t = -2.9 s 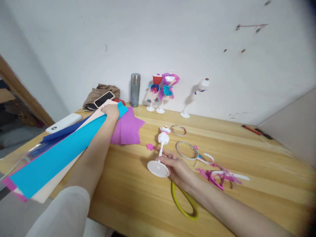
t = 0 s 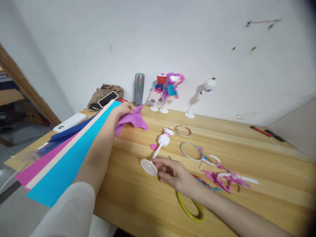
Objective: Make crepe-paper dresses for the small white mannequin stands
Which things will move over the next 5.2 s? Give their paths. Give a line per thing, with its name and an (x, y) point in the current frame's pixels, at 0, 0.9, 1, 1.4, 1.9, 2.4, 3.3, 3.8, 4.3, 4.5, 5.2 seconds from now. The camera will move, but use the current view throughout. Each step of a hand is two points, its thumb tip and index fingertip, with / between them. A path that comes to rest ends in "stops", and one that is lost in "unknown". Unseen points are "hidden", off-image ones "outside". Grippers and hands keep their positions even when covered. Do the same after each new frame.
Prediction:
white mannequin stand with pink waistband: (163, 140) (163, 140) (163, 140) (163, 140) (163, 140) (164, 140) (173, 104) (167, 113) (166, 111) (169, 109) (169, 109)
turquoise crepe paper sheet: (79, 151) (71, 159) (70, 158) (94, 135) stops
small folded purple crepe paper: (136, 119) (138, 140) (138, 140) (138, 140) (142, 124) (143, 92) (156, 100) (155, 101) (162, 117) (167, 125) (203, 119)
long purple crepe paper sheet: (120, 126) (118, 116) (119, 113) (125, 125) stops
left hand: (136, 112)/(135, 111) (116, 107)/(117, 108) (115, 106)/(115, 106) (145, 130)/(138, 129) (144, 119)/(136, 120) (136, 84)/(127, 86) (152, 85)/(143, 89) (153, 88)/(150, 89) (165, 105)/(157, 106) (173, 112)/(164, 117) (195, 136)/(190, 137)
right hand: (157, 175)/(149, 164) (161, 174)/(149, 166) (162, 174)/(149, 166) (162, 174)/(150, 168) (162, 162)/(155, 152) (160, 154)/(152, 154) (168, 125)/(161, 125) (164, 128)/(158, 129) (168, 130)/(163, 132) (171, 126)/(168, 132) (196, 120)/(200, 126)

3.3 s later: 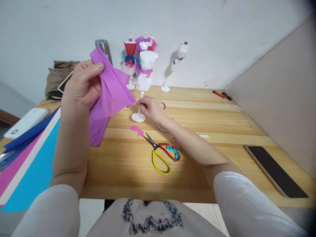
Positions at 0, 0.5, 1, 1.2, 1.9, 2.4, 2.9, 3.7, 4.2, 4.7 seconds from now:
white mannequin stand with pink waistband: (144, 82) (140, 93) (138, 91) (137, 91) (137, 91) (137, 91) (138, 91) (135, 89) (137, 88) (161, 100)
small folded purple crepe paper: (113, 88) (110, 90) (123, 108) (133, 112) (166, 100) (155, 107) (146, 118) (140, 140) (135, 152) (133, 155)
left hand: (107, 66)/(99, 72) (108, 70)/(107, 71) (128, 90)/(121, 92) (139, 97)/(131, 102) (160, 117)/(159, 116) (134, 89)/(129, 79) (144, 89)/(140, 85) (139, 83)/(135, 86) (142, 84)/(137, 82) (155, 104)/(160, 89)
right hand: (142, 106)/(135, 107) (139, 109)/(134, 111) (142, 112)/(138, 114) (140, 110)/(140, 115) (161, 101)/(166, 105) (161, 108)/(162, 110) (156, 115)/(159, 117) (137, 141)/(138, 139) (134, 144)/(142, 142) (155, 103)/(156, 103)

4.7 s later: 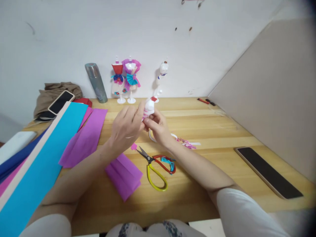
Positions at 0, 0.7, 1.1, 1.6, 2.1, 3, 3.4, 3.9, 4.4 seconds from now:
white mannequin stand with pink waistband: (147, 116) (142, 117) (143, 117) (144, 118) (146, 119) (146, 118) (143, 114) (141, 116) (141, 117)
left hand: (142, 119)/(145, 105) (147, 119)/(142, 106) (150, 121)/(144, 107) (153, 124)/(146, 109) (149, 121)/(147, 109) (150, 121)/(146, 107) (142, 116)/(143, 103) (147, 120)/(139, 103) (145, 113)/(148, 119)
right hand: (142, 119)/(143, 118) (148, 116)/(148, 120) (149, 115)/(151, 122) (152, 116)/(153, 121) (151, 118)/(158, 122) (151, 119)/(161, 124) (148, 114)/(147, 116) (150, 117)/(154, 118) (155, 120)/(157, 120)

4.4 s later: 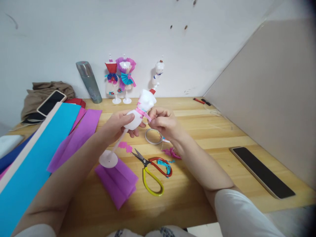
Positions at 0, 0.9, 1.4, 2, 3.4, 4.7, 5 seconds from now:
white mannequin stand with pink waistband: (134, 119) (131, 123) (115, 106) (117, 104) (117, 105) (121, 107) (131, 116)
short pink paper strip: (148, 117) (154, 120) (147, 123) (161, 134) hidden hidden hidden
left hand: (139, 115)/(143, 121) (125, 110)/(144, 126) (103, 99)/(125, 99) (115, 99)/(123, 100) (113, 99)/(124, 99) (114, 97)/(130, 101) (126, 107)/(140, 111)
right hand: (150, 123)/(151, 122) (160, 127)/(159, 126) (153, 130)/(155, 128) (159, 131)/(169, 132) (181, 131)/(183, 135) (156, 118)/(160, 123) (139, 130)/(129, 107)

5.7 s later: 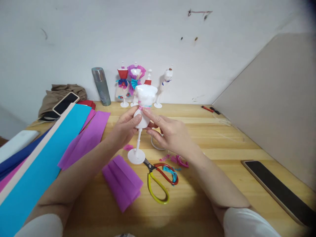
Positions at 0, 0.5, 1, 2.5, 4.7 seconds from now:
white mannequin stand with pink waistband: (142, 118) (142, 118) (151, 130) (153, 133) (126, 117)
left hand: (143, 115)/(150, 111) (141, 113)/(148, 112) (154, 130)/(160, 117) (150, 128)/(163, 121) (132, 121)/(133, 108)
right hand: (148, 130)/(140, 111) (150, 133)/(144, 110) (152, 123)/(162, 124) (157, 127)/(163, 127) unknown

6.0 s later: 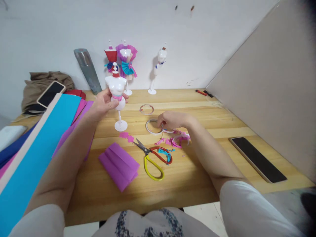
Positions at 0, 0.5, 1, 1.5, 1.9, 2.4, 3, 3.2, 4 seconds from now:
small pink tape scrap: hidden hidden hidden (152, 120) (150, 122) (150, 121) (151, 119) (147, 121) (153, 133)
left hand: (120, 101)/(123, 93) (92, 83)/(98, 70) (127, 102)/(127, 102) (149, 121)/(150, 115) (153, 126)/(156, 115) (149, 114)/(147, 119) (149, 117)/(147, 122) (147, 115)/(145, 119) (152, 129)/(154, 127)

